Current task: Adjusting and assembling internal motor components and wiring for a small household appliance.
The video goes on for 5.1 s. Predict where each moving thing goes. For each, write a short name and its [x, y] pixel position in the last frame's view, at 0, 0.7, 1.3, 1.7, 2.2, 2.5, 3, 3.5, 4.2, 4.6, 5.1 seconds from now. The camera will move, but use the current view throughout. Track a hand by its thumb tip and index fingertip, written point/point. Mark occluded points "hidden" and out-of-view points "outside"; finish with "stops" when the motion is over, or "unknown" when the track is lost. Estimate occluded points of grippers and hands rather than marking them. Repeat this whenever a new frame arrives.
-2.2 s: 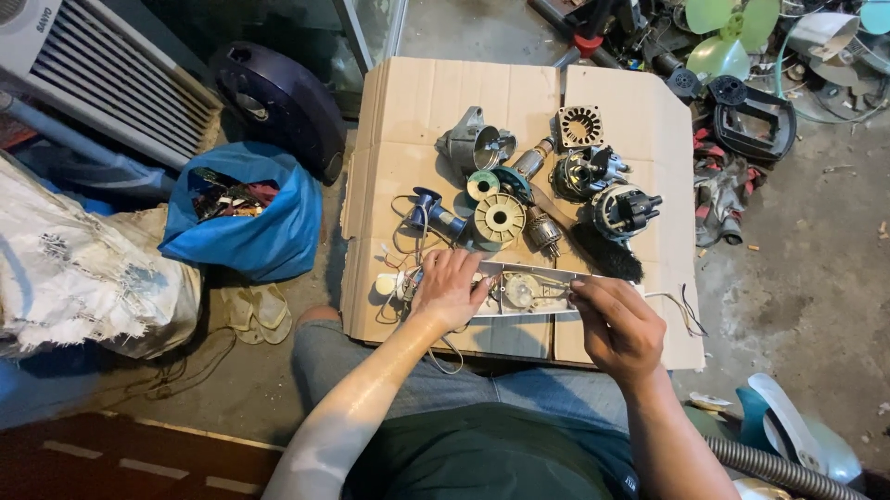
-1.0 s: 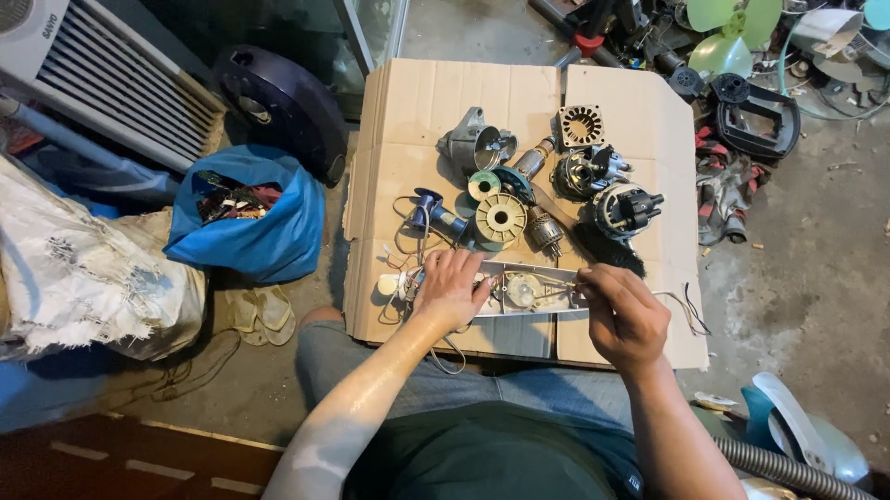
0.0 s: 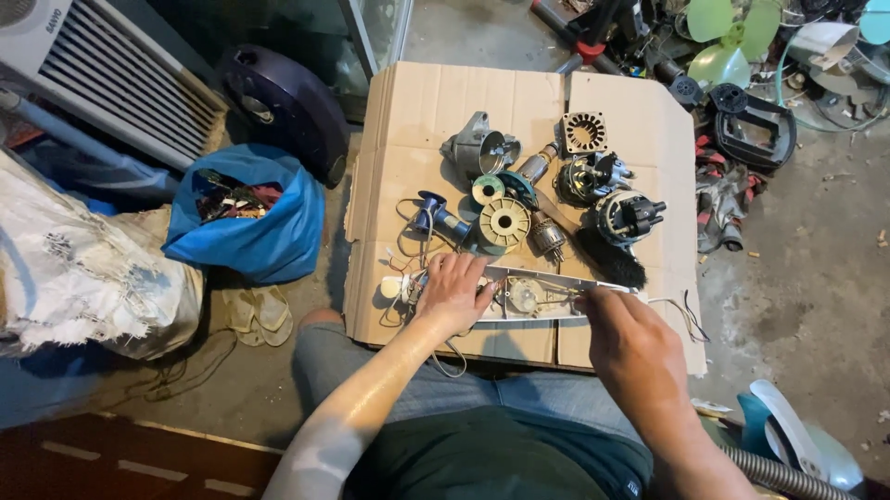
thin screwdriver with red handle: [562, 289] [567, 293] [574, 292] [560, 304] [587, 305] [597, 305] [593, 304] [599, 309] [627, 305] [632, 310] [635, 311]
left hand: [490, 284]/[485, 257] [481, 280]/[484, 257] [434, 280]/[476, 245] [426, 277]/[433, 253] [426, 275]/[437, 255] [423, 277]/[437, 255] [430, 275]/[441, 256] [429, 274]/[441, 256] [562, 346]/[549, 296] [562, 341]/[548, 302] [542, 316]/[546, 311]
right hand: [588, 305]/[591, 295] [590, 319]/[594, 301] [570, 331]/[602, 292] [580, 323]/[593, 322] [606, 311]/[620, 310] [611, 314]/[622, 308] [607, 310]/[616, 312] [616, 310]/[620, 313] [648, 313]/[656, 312] [654, 316]/[663, 315] [655, 318]/[666, 318]

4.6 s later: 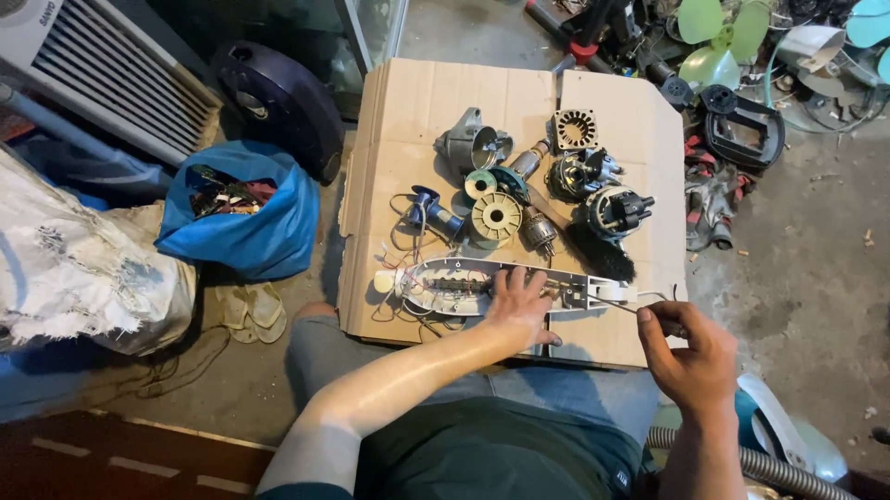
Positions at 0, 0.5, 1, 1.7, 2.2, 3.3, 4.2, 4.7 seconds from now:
thin screwdriver with red handle: [626, 308] [629, 310] [616, 315] [588, 315] [558, 311] [647, 299] stops
left hand: [557, 339]/[543, 301] [537, 314]/[541, 310] [465, 274]/[459, 241] [478, 304]/[472, 254] [471, 297]/[468, 254] [431, 287]/[422, 259] [431, 275]/[435, 255] [430, 271]/[442, 245]
right hand: [647, 314]/[656, 312] [648, 315]/[659, 315] [627, 321]/[634, 316] [607, 318]/[609, 319] [589, 323]/[576, 316] [565, 332]/[563, 271] [564, 324]/[561, 287] [561, 336]/[562, 288]

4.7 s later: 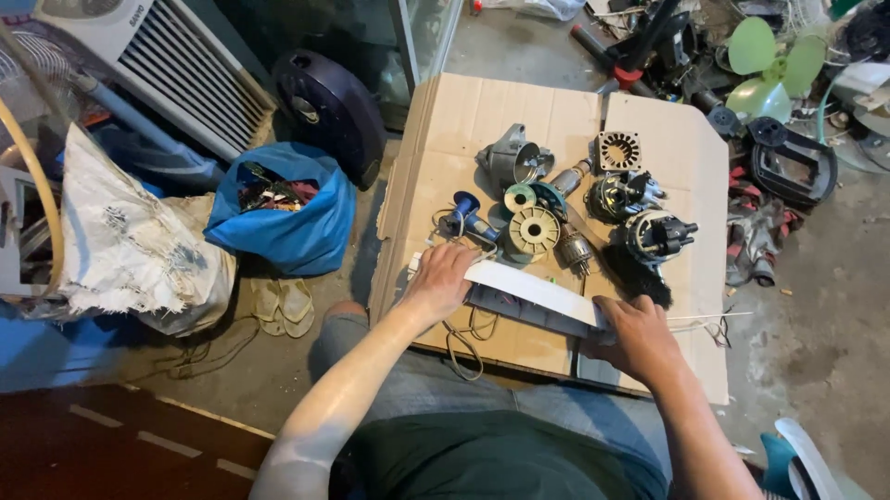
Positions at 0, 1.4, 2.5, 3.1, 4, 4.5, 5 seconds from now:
white fan control housing with green buttons: [528, 296] [535, 297] [523, 318] stops
tall blue plastic spool: [467, 217] [467, 217] [469, 237] [467, 226] [489, 229] [464, 236] [469, 231]
short blue spool: [489, 235] [489, 235] [489, 235] [489, 247] [520, 249] [560, 253] [562, 283]
left hand: [464, 277]/[478, 252] [484, 300]/[465, 253] [483, 249]/[477, 219] [469, 235]/[463, 213] [499, 248]/[497, 210] [475, 247]/[459, 203] [484, 231]/[465, 202]
right hand: [592, 352]/[595, 303] [601, 341]/[606, 304] [562, 355]/[582, 306] [562, 356]/[585, 307] [548, 309]/[571, 262] [563, 279]/[577, 251] [564, 307]/[570, 260]

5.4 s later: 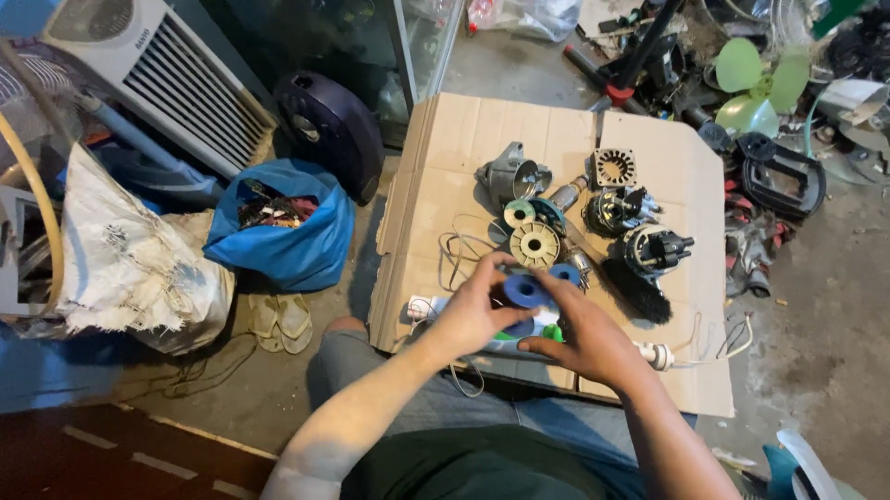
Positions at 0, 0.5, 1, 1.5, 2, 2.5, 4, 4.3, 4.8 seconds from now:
white fan control housing with green buttons: [526, 335] [529, 330] [528, 328] [527, 326] [528, 328] [529, 328] [486, 273] [480, 254] [464, 244]
tall blue plastic spool: [521, 299] [595, 274] [575, 278] [572, 273] [576, 284] [575, 281] [583, 281] stops
left hand: [536, 315]/[513, 261] [516, 363]/[512, 298] [501, 367]/[512, 298] [501, 367]/[513, 297] [500, 369]/[514, 298] [501, 367]/[512, 299] [452, 259]/[482, 231] [441, 249]/[430, 202] [490, 266]/[436, 217]
right hand: [524, 349]/[531, 266] [578, 312]/[607, 253] [574, 296]/[580, 256] [551, 290]/[594, 252] [548, 305]/[597, 258] [559, 299]/[597, 275] [540, 357]/[562, 351] [513, 348]/[533, 340] [478, 344]/[488, 331]

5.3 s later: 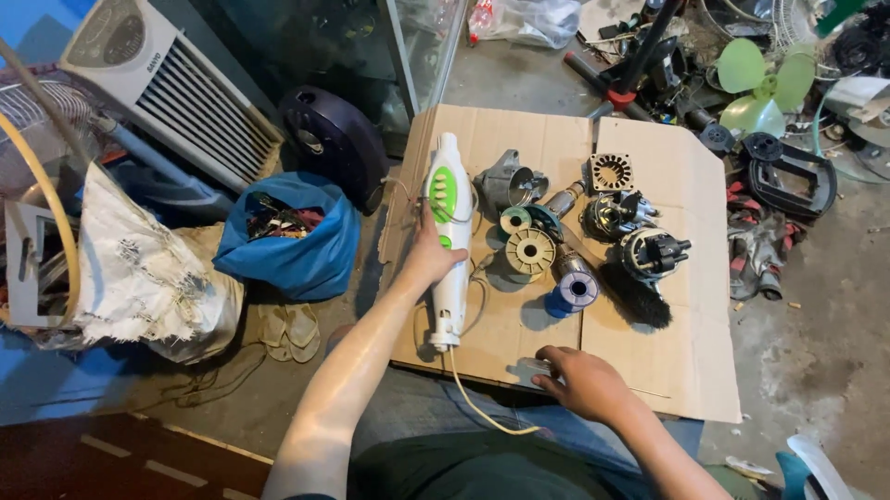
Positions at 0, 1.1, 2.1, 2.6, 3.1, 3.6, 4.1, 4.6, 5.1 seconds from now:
white fan control housing with green buttons: [449, 236] [463, 212] [453, 206] stops
thin screwdriver with red handle: [545, 365] [565, 336] [558, 341] stops
cream spool of copper wire: [528, 253] [528, 253] [528, 253] [528, 253] [528, 253] [528, 256] [507, 287] [497, 310] [500, 325]
left hand: [462, 255]/[422, 201] [475, 234]/[445, 185] [454, 283]/[425, 242] [449, 285]/[422, 239] [454, 291]/[420, 249] [513, 281]/[548, 245] [489, 301]/[486, 254] [480, 326]/[475, 285] [484, 351]/[486, 302]
right hand: [539, 380]/[544, 359] [571, 362]/[568, 347] [556, 359]/[551, 338] [543, 360]/[551, 334] [542, 358]/[552, 335] [543, 360]/[553, 336] [545, 356]/[555, 332] [547, 360]/[558, 337] [570, 350]/[578, 336]

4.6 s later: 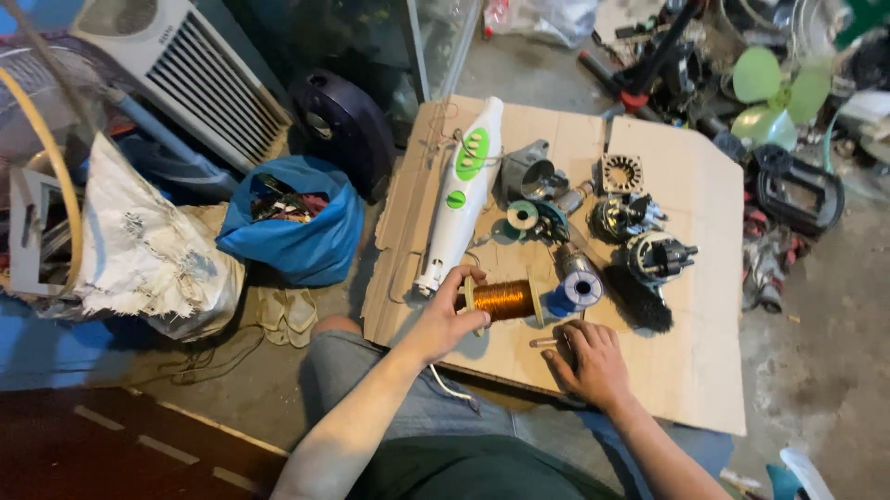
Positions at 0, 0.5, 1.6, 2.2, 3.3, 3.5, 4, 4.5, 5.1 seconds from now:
cream spool of copper wire: [503, 300] [504, 318] [505, 307] [469, 282] [493, 299] [514, 296] stops
small green spool: [521, 217] [521, 217] [521, 217] [521, 217] [521, 217] [521, 217] [526, 215] [505, 245] [500, 305]
left hand: [485, 316]/[481, 275] [488, 340]/[493, 292] [490, 321]/[481, 293] [456, 290]/[451, 278] [507, 284]/[484, 272] [516, 271]/[501, 245] [519, 220]/[537, 198] [501, 238]/[506, 215] [511, 279]/[498, 268]
right hand: [548, 354]/[560, 331] [574, 344]/[582, 330] [553, 332]/[550, 325] [619, 344]/[611, 339] [628, 360]/[621, 355] [628, 361]/[620, 356] [624, 373]/[615, 367] [617, 365]/[608, 360] [620, 360]/[613, 356]

